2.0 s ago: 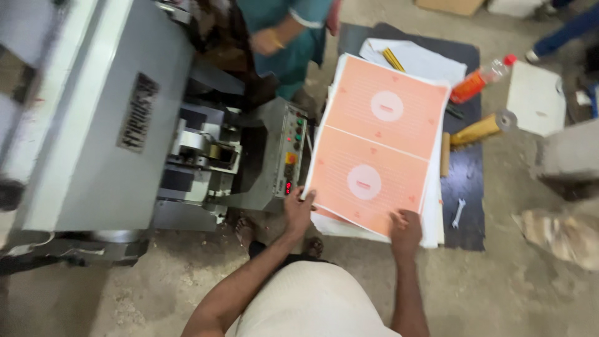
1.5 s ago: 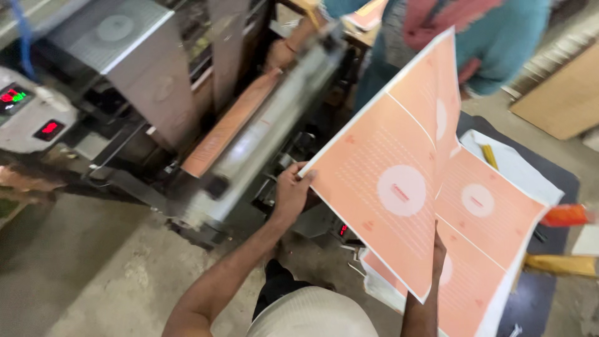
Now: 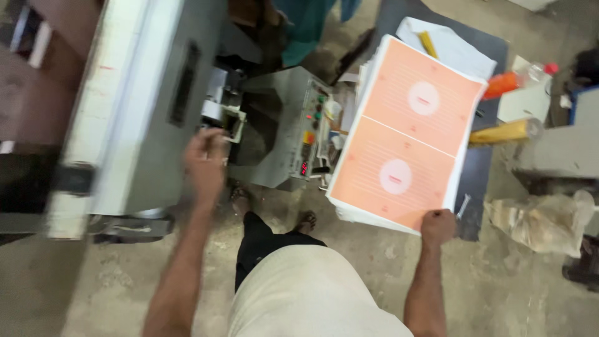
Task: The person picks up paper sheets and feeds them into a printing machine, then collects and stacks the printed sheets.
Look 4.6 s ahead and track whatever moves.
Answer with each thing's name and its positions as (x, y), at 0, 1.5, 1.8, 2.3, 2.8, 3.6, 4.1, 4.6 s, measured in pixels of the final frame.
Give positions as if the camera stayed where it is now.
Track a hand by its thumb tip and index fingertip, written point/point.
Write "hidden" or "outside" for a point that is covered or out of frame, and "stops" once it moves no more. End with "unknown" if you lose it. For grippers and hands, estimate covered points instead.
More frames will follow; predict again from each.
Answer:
orange printed sheet: (408, 136) (263, 99) (231, 101) (193, 101) hidden hidden (151, 125) hidden
orange printed sheet: hidden (425, 138) (425, 138) (425, 138) (417, 139) (415, 151) (295, 88) (229, 109)
left hand: (220, 144)/(220, 137) (192, 163)/(187, 163) (170, 163)/(165, 164) (123, 159)/(118, 162) (318, 175)/(306, 159) (357, 173)/(355, 163) (204, 166)/(202, 165) (162, 172)/(157, 174)
right hand: (434, 205)/(435, 208) (298, 136)/(305, 123) (266, 131)/(270, 121) (325, 147)/(327, 140) (429, 217)/(432, 220) (439, 217)/(444, 203) (326, 141)/(330, 127) (263, 135)/(268, 126)

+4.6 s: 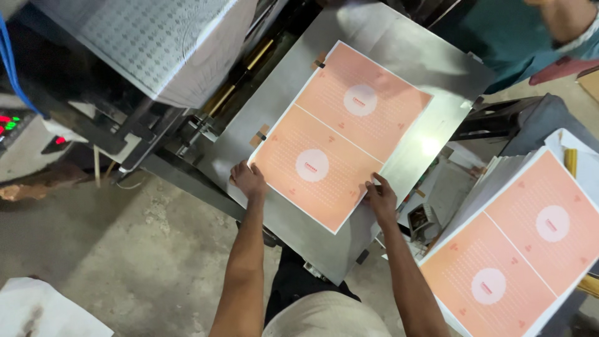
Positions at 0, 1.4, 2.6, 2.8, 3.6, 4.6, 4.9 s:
orange printed sheet: (338, 134) hidden (431, 25) hidden hidden hidden hidden
orange printed sheet: (520, 254) (554, 304) (356, 144) (345, 141) hidden (329, 164) (329, 164)
orange printed sheet: hidden hidden (539, 273) (539, 273) (534, 291) (562, 279) (430, 179)
left hand: (255, 164)/(250, 163) (457, 315)/(451, 303) (274, 175)/(269, 174) (258, 165)/(251, 165) (409, 268)/(404, 248) (430, 265)/(427, 252) (321, 199)/(317, 194)
right hand: (368, 185)/(374, 177) outside (380, 193)/(386, 184) (394, 198)/(398, 188) outside outside/(525, 325) (445, 241)/(453, 227)

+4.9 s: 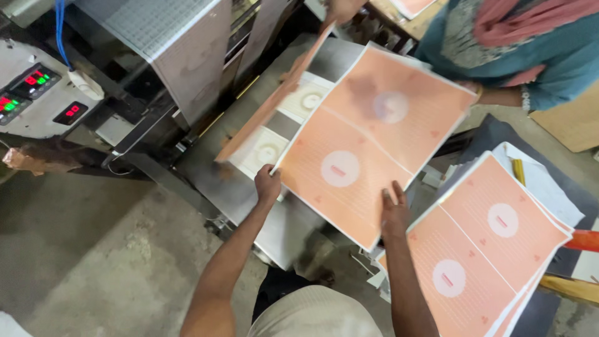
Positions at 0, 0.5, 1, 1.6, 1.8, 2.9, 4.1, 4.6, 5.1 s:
orange printed sheet: (367, 140) (309, 126) (280, 92) (280, 92) (280, 92) (280, 92) hidden hidden hidden
orange printed sheet: (477, 247) (477, 247) (477, 247) (494, 246) (512, 259) (332, 132) hidden hidden (311, 115)
orange printed sheet: hidden hidden hidden hidden hidden (468, 211) (488, 233) (500, 249) (499, 252)
left hand: (279, 169)/(276, 166) (235, 152)/(230, 151) (238, 116)/(237, 110) (386, 257)/(381, 241) (404, 258)/(399, 249) (259, 163)/(256, 161) (393, 233)/(393, 213) (394, 251)/(393, 240) (257, 191)/(250, 191)
right hand: (387, 192)/(394, 183) (340, 169)/(345, 161) (429, 249)/(434, 248) (445, 310)/(448, 316) (456, 320)/(461, 322) (352, 174)/(362, 168) (477, 312)/(479, 317) (468, 323)/(472, 328) (453, 323)/(444, 326)

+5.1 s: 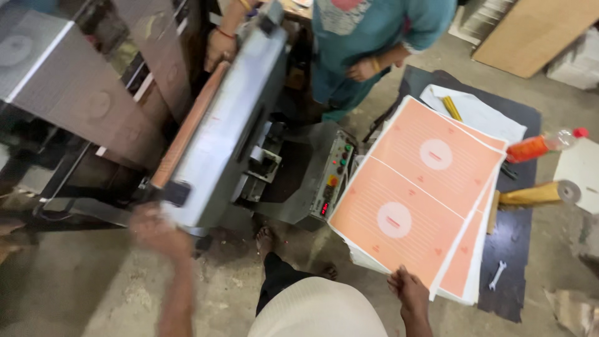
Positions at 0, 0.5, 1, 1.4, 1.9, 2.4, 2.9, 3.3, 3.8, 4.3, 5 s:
orange printed sheet: (416, 185) (408, 181) (419, 176) (412, 178) (427, 195) (420, 184) (284, 134) (231, 125) (220, 125) (228, 109) (228, 109)
left hand: (162, 207)/(157, 210) outside (162, 221)/(164, 213) (339, 229)/(334, 216) (355, 237)/(350, 223) (353, 193)/(354, 181) (226, 189)/(222, 190) (192, 186)/(188, 186) (181, 186)/(177, 186) (192, 284)/(179, 285) (247, 276)/(248, 278)
right hand: (401, 265)/(396, 271) (405, 256)/(400, 254) (433, 261)/(428, 262) (443, 268)/(447, 274) (391, 258)/(396, 257) (446, 245)/(451, 234) (317, 174)/(324, 165) (279, 162)/(285, 155) (301, 173)/(304, 169) (324, 151)/(334, 141) (319, 184)/(323, 175)

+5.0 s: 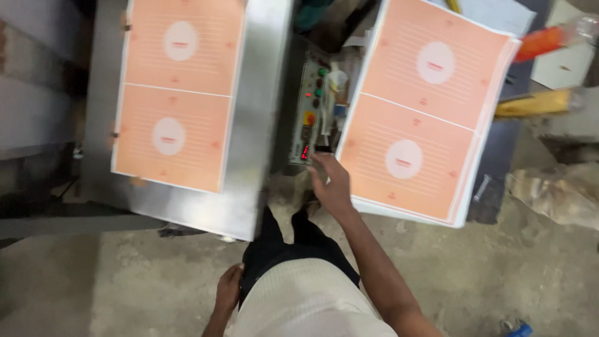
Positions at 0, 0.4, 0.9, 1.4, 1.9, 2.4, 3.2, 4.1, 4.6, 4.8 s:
orange printed sheet: (419, 110) (440, 128) (449, 147) (445, 161) (351, 137) (193, 92) (42, 78) stops
orange printed sheet: hidden hidden hidden hidden (439, 122) (439, 122) (439, 122) (399, 121) (315, 70) (267, 79)
left hand: (242, 266)/(244, 265) (346, 203)/(333, 184) (363, 212)/(354, 200) (373, 204)/(368, 191) (261, 181)/(260, 170) (158, 161)/(153, 159) (93, 158)/(89, 147) (365, 188)/(361, 175) (212, 173)/(214, 169) (185, 164)/(178, 163)
right hand: (313, 169)/(317, 157) (460, 219)/(463, 222) (412, 223)/(419, 227) (431, 219)/(434, 212) (407, 192)/(396, 176) (247, 127)/(254, 112) (405, 179)/(409, 180) (433, 219)/(446, 206) (371, 153)/(367, 132) (297, 133)/(306, 116)

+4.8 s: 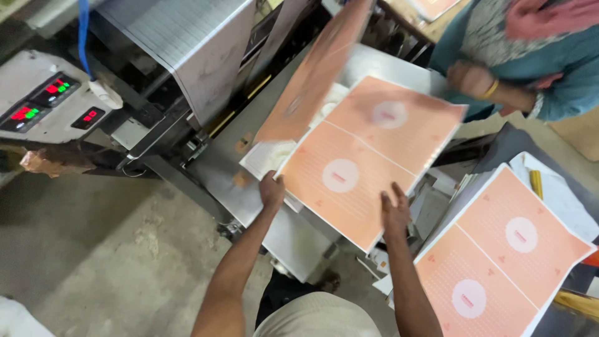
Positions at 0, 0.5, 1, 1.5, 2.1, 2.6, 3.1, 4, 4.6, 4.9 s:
orange printed sheet: (367, 148) (324, 139) (304, 87) (304, 87) (304, 87) (304, 87) hidden hidden hidden hidden
orange printed sheet: (496, 266) (496, 266) (496, 266) (476, 245) (474, 243) (388, 146) (329, 146) hidden hidden hidden
orange printed sheet: hidden hidden hidden hidden (504, 275) (504, 275) (504, 275) (479, 245) (474, 243) (458, 217)
left hand: (282, 173)/(277, 171) (245, 161)/(241, 160) (273, 123)/(275, 119) (407, 281)/(402, 261) (466, 263)/(463, 252) (300, 178)/(298, 178) (256, 164)/(250, 163) (398, 251)/(389, 225) (447, 272)/(445, 266) (417, 224)/(416, 215)
right hand: (382, 195)/(394, 187) (363, 179)/(367, 173) (476, 296)/(480, 301) (441, 306)/(444, 310) outside/(512, 324) (409, 203)/(418, 194) (357, 178)/(361, 171) (473, 325)/(476, 331) outside (507, 309)/(499, 287)

